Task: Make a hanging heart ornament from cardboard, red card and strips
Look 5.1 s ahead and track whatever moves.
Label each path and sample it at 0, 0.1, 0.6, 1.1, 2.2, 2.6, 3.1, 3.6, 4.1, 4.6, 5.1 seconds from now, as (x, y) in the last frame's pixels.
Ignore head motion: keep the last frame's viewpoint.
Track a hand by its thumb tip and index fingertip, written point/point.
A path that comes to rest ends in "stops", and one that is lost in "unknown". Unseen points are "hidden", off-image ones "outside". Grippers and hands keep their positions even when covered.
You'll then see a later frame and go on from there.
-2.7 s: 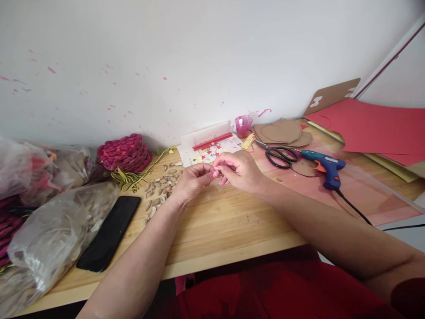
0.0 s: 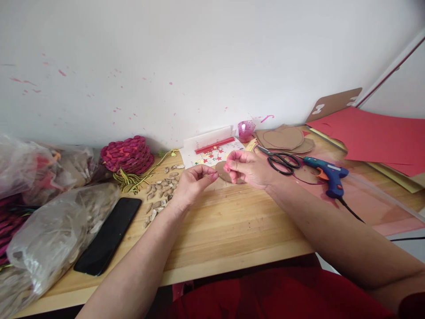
thin string with gold strip tassel: (218, 173) (217, 171) (220, 175) (219, 173) (226, 178) (232, 176) (226, 175) (229, 169) (221, 179) (228, 164) (224, 167)
left hand: (221, 175)/(215, 175) (220, 174)/(214, 174) (217, 169)/(209, 172) (221, 170)/(214, 173) (230, 179)/(224, 181) (229, 179)/(224, 181) (221, 171)/(219, 173) (227, 178)/(224, 180) (224, 172)/(227, 169) (228, 177)/(227, 184) (228, 175)/(232, 178)
right hand: (226, 162)/(232, 162) (232, 157)/(239, 157) (222, 180)/(228, 177) (224, 155)/(232, 159) (226, 158)/(233, 161) (217, 166)/(226, 169) (216, 170)/(214, 167) (229, 150)/(234, 155) (216, 171)/(222, 171) (233, 146)/(240, 150) (226, 157)/(227, 159)

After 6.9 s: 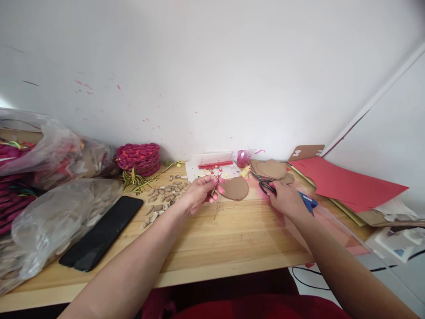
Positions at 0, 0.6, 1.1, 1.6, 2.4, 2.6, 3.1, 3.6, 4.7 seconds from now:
thin string with gold strip tassel: (214, 189) (218, 193) (219, 197) (222, 198) (222, 198) (223, 199) (221, 193) (216, 187) (230, 211)
black scissors: (264, 183) (268, 195) (254, 208) (248, 208) (246, 208) (247, 208) (270, 220) (269, 194) (269, 188)
left hand: (224, 178)/(224, 182) (228, 182)/(228, 187) (230, 187)/(230, 194) (231, 194)/(230, 200) (230, 194)/(231, 201) (232, 196)/(231, 202) (233, 186)/(231, 196) (221, 171)/(226, 183) (241, 212)/(238, 200)
right hand: (272, 191)/(272, 187) (264, 198)/(266, 200) (243, 218)/(252, 217) (237, 216)/(252, 213) (237, 214)/(251, 215) (240, 213)/(251, 216) (256, 229)/(273, 229) (265, 195)/(274, 201) (231, 210)/(235, 216)

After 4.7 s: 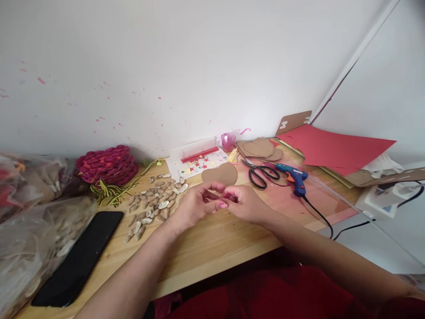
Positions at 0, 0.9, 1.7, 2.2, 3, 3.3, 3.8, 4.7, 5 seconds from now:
thin string with gold strip tassel: (216, 204) (219, 192) (212, 189) (212, 189) (229, 215) (229, 217) stops
left hand: (227, 203)/(224, 190) (214, 199)/(219, 199) (209, 189)/(210, 193) (209, 190)/(210, 194) (231, 216)/(221, 221) (221, 198)/(220, 195) (226, 209)/(226, 193) (225, 210)/(227, 197) (224, 209)/(227, 197)
right hand: (219, 202)/(224, 207) (222, 178)/(226, 179) (221, 193)/(226, 197) (222, 187)/(226, 191) (220, 186)/(226, 186) (220, 185)/(225, 186) (219, 185)/(225, 185) (241, 169)/(243, 172) (290, 177)/(306, 184)

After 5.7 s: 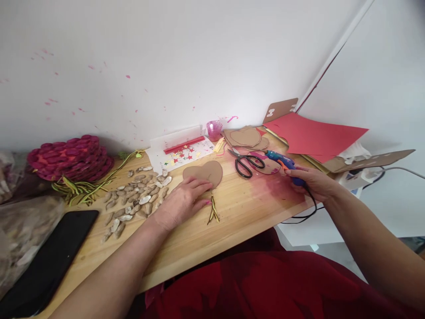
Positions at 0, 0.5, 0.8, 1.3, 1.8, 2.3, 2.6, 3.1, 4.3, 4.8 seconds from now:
blue hot glue gun: (286, 164) (270, 163) (258, 166) (247, 171) (241, 178) (236, 180) (234, 177) (231, 176) stops
left hand: (210, 200)/(213, 186) (209, 200)/(213, 188) (209, 199)/(214, 188) (207, 201)/(213, 191) (205, 194)/(210, 190) (204, 195)/(209, 196) (204, 195)/(209, 195) (204, 196)/(211, 195) (204, 195)/(212, 192) (205, 196)/(210, 195)
right hand: (281, 171)/(285, 172) (262, 172)/(260, 172) (247, 181)/(252, 185) (240, 183)/(255, 190) (237, 189)/(250, 194) (233, 190)/(239, 193) (232, 187)/(243, 189) stops

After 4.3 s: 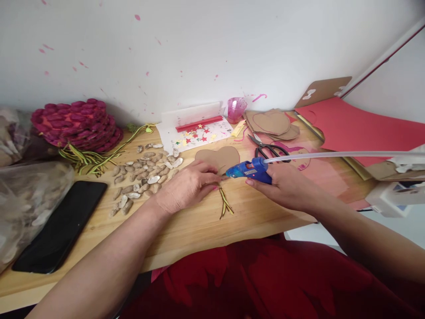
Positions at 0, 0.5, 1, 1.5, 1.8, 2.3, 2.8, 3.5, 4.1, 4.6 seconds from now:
blue hot glue gun: (252, 169) (253, 168) (253, 171) (253, 170) (252, 171) (257, 144) (232, 143) (224, 144) (225, 142) (217, 153)
right hand: (248, 179)/(259, 184) (248, 178)/(262, 184) (249, 181)/(259, 185) (250, 181)/(261, 185) (249, 181)/(258, 185) (242, 161)/(248, 160) (227, 164)/(232, 155) (221, 162)/(234, 162) (224, 156)/(235, 158) (220, 166)/(221, 164)

